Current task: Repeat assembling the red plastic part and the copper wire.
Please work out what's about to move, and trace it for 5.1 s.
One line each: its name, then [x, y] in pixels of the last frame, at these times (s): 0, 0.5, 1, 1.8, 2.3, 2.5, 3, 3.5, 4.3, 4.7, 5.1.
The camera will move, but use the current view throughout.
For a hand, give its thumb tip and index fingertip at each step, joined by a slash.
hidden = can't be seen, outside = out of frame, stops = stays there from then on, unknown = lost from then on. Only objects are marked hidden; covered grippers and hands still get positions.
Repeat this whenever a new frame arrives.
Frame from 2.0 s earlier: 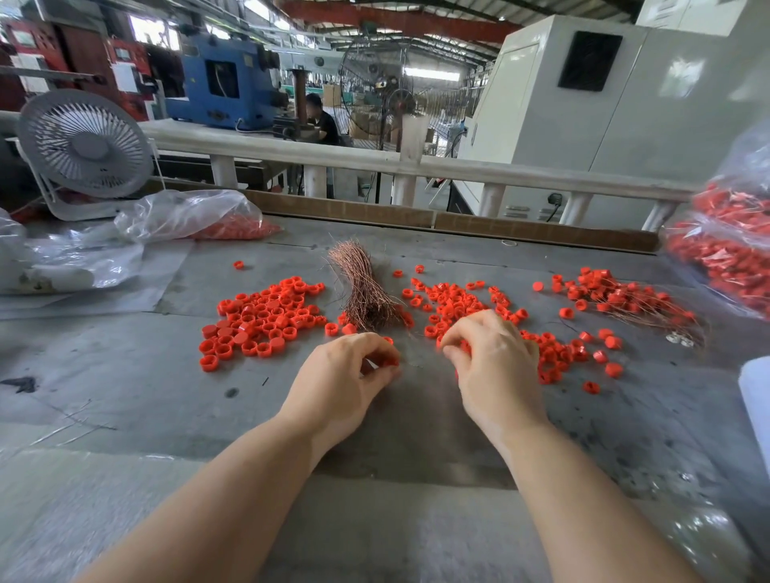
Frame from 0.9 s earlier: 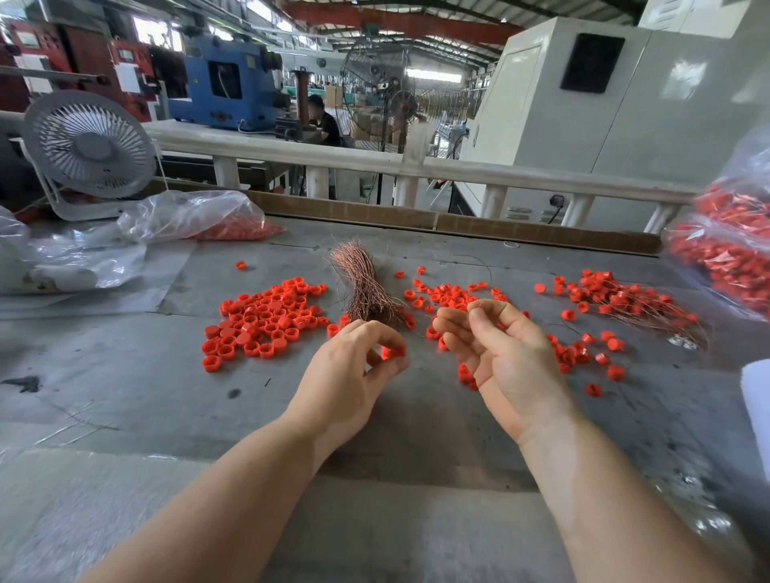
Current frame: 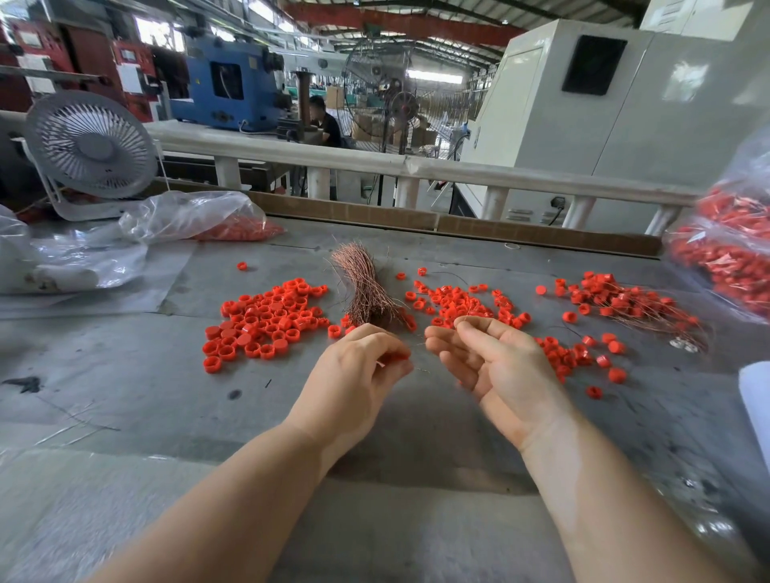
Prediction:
red plastic cap: hidden hidden hidden hidden hidden [391, 358] [394, 340] [397, 342] [397, 349] stops
thin copper wire: [466, 295] [431, 343] [425, 342] [424, 342] [438, 337] [437, 330] [418, 339] [420, 336] [415, 342] [413, 342] [415, 348]
left hand: [412, 356]/[412, 347] [407, 354]/[407, 346] [407, 355]/[409, 350] [402, 352]/[402, 348] [398, 348]/[404, 343] [389, 340]/[400, 331] [403, 353]/[411, 326] [405, 362]/[404, 326] [412, 366]/[415, 337] [408, 367]/[414, 340] [410, 365]/[420, 335]
right hand: [455, 323]/[456, 322] [461, 318]/[456, 304] [478, 308]/[481, 301] [497, 308]/[499, 301] [521, 304]/[521, 301] [514, 304]/[513, 301] [433, 333]/[420, 331] [435, 329]/[425, 330] [422, 342]/[413, 344] [421, 341]/[412, 344] [417, 344]/[412, 351]

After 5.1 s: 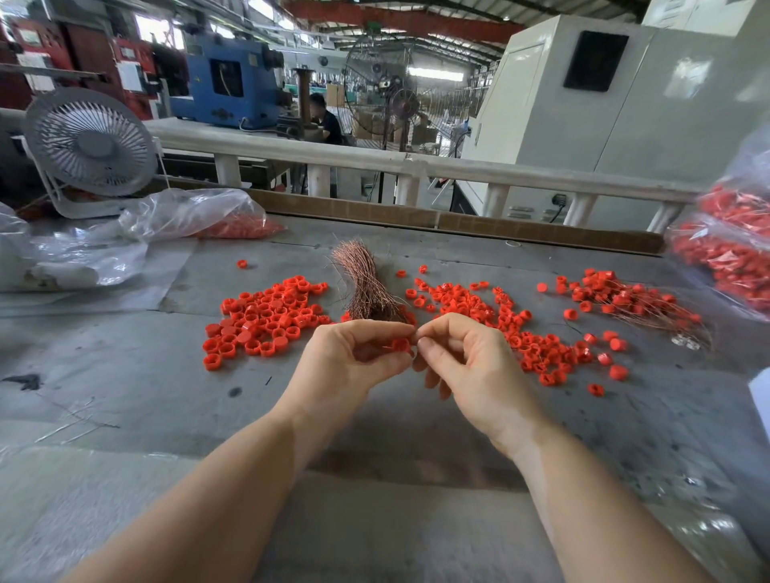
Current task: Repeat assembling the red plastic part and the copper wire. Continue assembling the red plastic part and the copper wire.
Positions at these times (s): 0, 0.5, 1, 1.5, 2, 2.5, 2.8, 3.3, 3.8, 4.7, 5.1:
left hand: [409, 361]/[419, 331] [408, 360]/[420, 329] [401, 350]/[410, 324] [405, 353]/[416, 324] [399, 350]/[418, 323] [397, 346]/[415, 321] [399, 345]/[417, 323] [402, 349]/[421, 322] [401, 350]/[419, 330] [404, 349]/[422, 329] [403, 342]/[416, 328]

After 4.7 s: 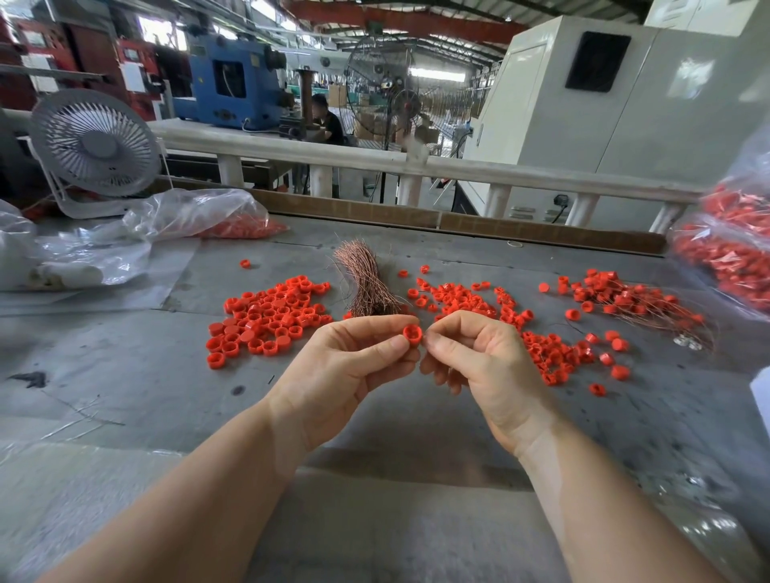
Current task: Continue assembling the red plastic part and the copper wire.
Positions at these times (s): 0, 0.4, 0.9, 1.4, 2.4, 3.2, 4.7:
red plastic cap: [411, 334] [410, 333] [407, 331] [410, 332] [409, 331] [403, 328] [386, 329]
left hand: [406, 348]/[424, 328] [405, 341]/[418, 327] [403, 341]/[417, 328] [401, 348]/[420, 321] [403, 346]/[421, 324] [399, 337]/[415, 316] [382, 333]/[387, 323]
right hand: [418, 335]/[417, 346] [417, 337]/[414, 350] [414, 334]/[412, 349] [412, 336]/[416, 356] [418, 339]/[414, 348] [412, 350]/[413, 365] [482, 326]/[474, 330]

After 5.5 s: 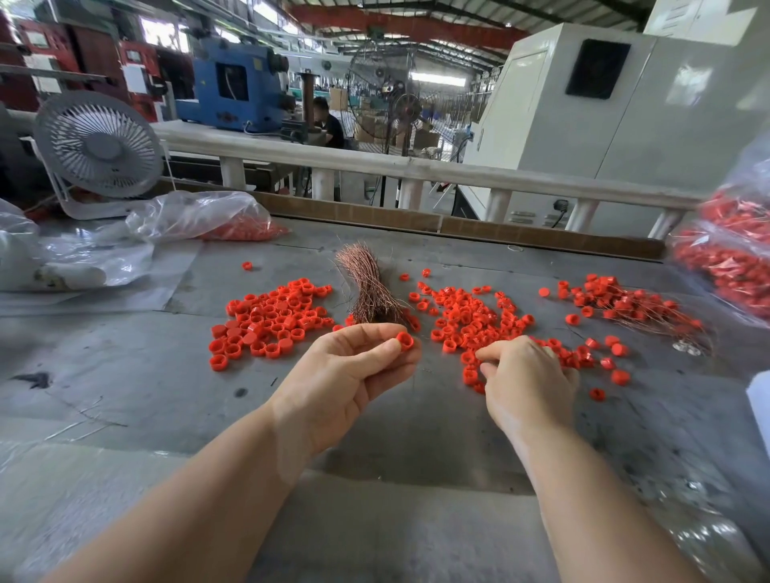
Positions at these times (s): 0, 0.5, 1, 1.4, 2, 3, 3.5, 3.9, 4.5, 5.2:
thin copper wire: [419, 364] [420, 369] [418, 378] stops
small red plastic insert: hidden hidden [442, 337] [437, 341] [433, 338] [421, 333] [415, 339] [413, 336] [419, 333] [423, 337]
right hand: [493, 362]/[474, 350] [488, 357]/[475, 355] [436, 341]/[433, 328] [435, 341]/[433, 330] [432, 338]/[430, 327] [419, 337]/[418, 331] [412, 345]/[411, 337] [411, 342]/[410, 336] [417, 338]/[418, 335] [412, 345]/[425, 338]

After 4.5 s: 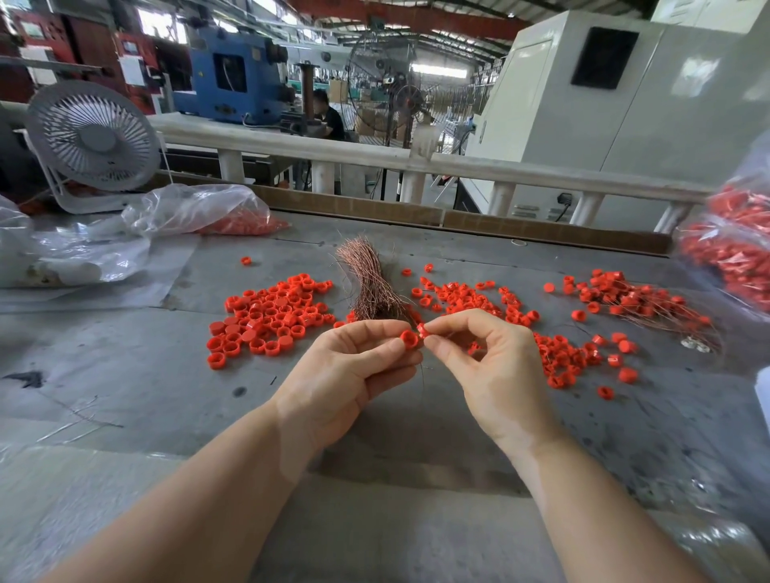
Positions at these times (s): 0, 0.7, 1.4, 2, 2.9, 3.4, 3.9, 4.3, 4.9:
small red plastic insert: [422, 331] [427, 335] [434, 325] [414, 339] [412, 341] [412, 340] [414, 346] [418, 349] [417, 342]
right hand: [420, 335]/[422, 332] [416, 343]/[429, 335] [433, 328]/[432, 323] [418, 341]/[411, 338] [415, 345]/[409, 342] [417, 344]/[411, 341] [417, 352]/[414, 352] [421, 354]/[417, 354] [421, 345]/[414, 345]

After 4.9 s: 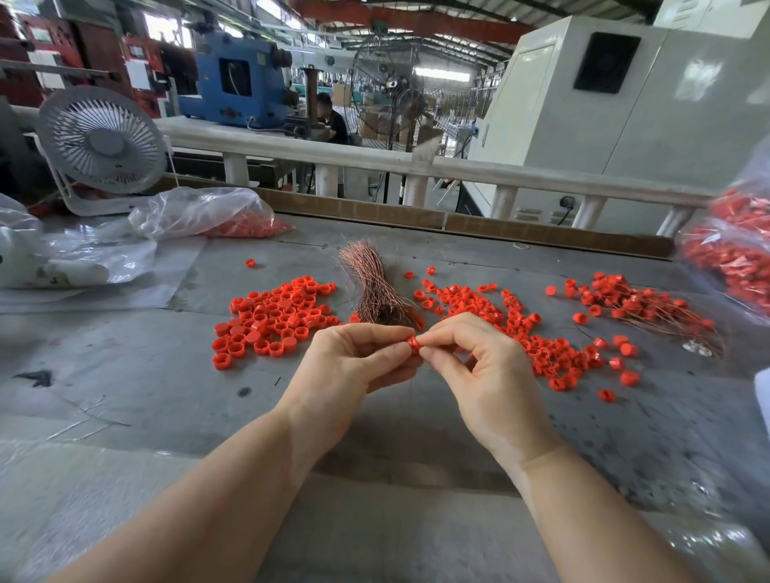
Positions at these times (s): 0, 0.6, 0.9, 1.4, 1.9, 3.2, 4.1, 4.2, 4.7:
left hand: [411, 350]/[421, 336] [408, 346]/[413, 331] [409, 349]/[410, 331] [408, 350]/[412, 333] [407, 355]/[415, 341] [406, 349]/[411, 337] [410, 345]/[406, 315] [411, 346]/[409, 320] [409, 346]/[413, 332]

